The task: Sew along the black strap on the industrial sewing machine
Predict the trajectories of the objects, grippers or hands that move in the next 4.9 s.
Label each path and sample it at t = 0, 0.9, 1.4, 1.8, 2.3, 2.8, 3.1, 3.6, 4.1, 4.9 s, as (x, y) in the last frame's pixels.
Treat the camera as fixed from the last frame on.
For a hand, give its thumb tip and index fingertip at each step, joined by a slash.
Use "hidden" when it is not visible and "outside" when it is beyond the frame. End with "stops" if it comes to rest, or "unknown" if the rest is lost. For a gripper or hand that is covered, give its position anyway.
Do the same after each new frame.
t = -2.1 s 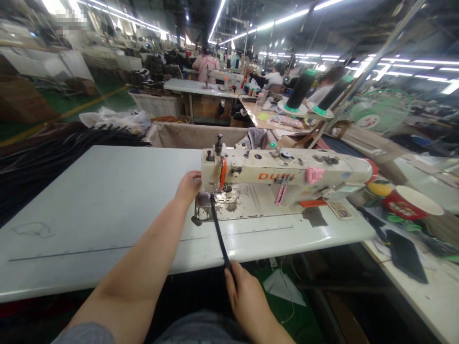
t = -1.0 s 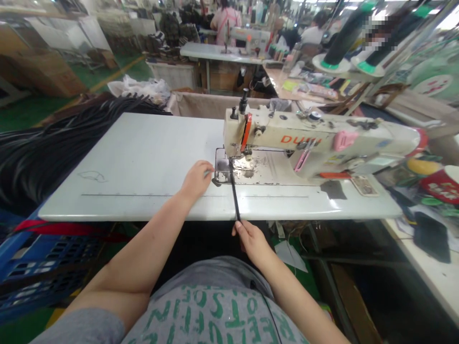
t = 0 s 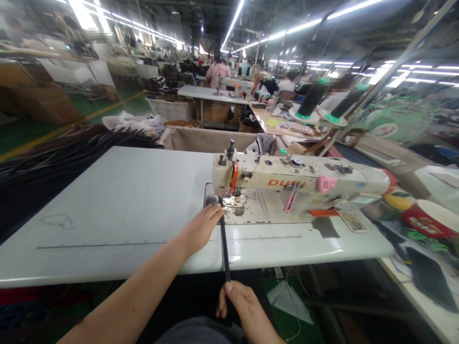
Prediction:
left hand: (211, 220)/(227, 212) (220, 223)/(224, 219) (220, 222)/(224, 219) (219, 223)/(223, 220) (220, 221)/(225, 213) (220, 223)/(225, 220) (220, 222)/(225, 217) stops
right hand: (226, 278)/(221, 309) (225, 269)/(220, 279) (226, 278)/(220, 299) (225, 279)/(218, 297) (225, 281)/(221, 300) (221, 286)/(222, 298) (220, 273)/(218, 282) (226, 280)/(219, 297) (225, 281)/(219, 299) (225, 284)/(220, 303)

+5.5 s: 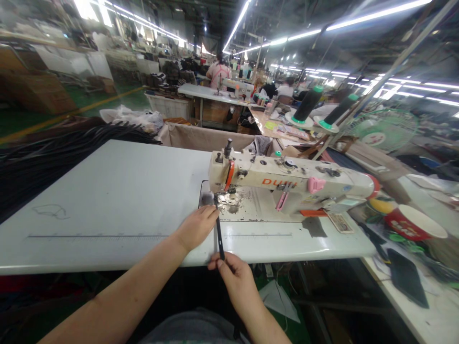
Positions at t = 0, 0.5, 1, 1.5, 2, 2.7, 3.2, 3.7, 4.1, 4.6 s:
right hand: (215, 257)/(211, 263) (220, 257)/(213, 270) (218, 263)/(212, 282) (218, 266)/(211, 287) (218, 265)/(212, 285) (220, 261)/(213, 268) (221, 261)/(214, 275) (219, 265)/(212, 287) (218, 268)/(211, 292) (211, 272)/(210, 275)

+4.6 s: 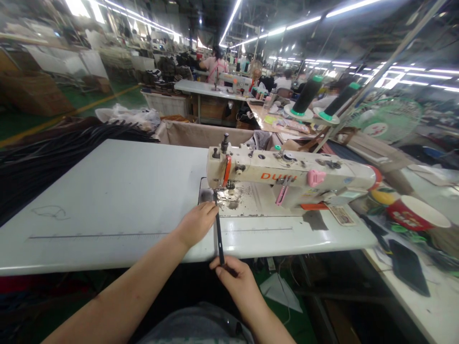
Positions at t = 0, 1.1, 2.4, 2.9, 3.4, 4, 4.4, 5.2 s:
right hand: (212, 267)/(212, 270) (219, 272)/(212, 292) (219, 255)/(213, 263) (216, 268)/(213, 285) (217, 270)/(212, 292) (217, 269)/(213, 292) (211, 274)/(214, 285) (217, 265)/(211, 283)

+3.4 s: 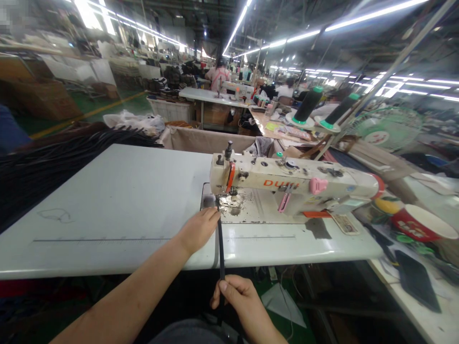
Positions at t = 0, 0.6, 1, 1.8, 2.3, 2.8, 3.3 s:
right hand: (218, 279)/(213, 302) (218, 278)/(214, 302) (212, 283)/(215, 294) (219, 273)/(213, 292) (219, 276)/(212, 294) (219, 276)/(212, 294) (214, 285)/(215, 302)

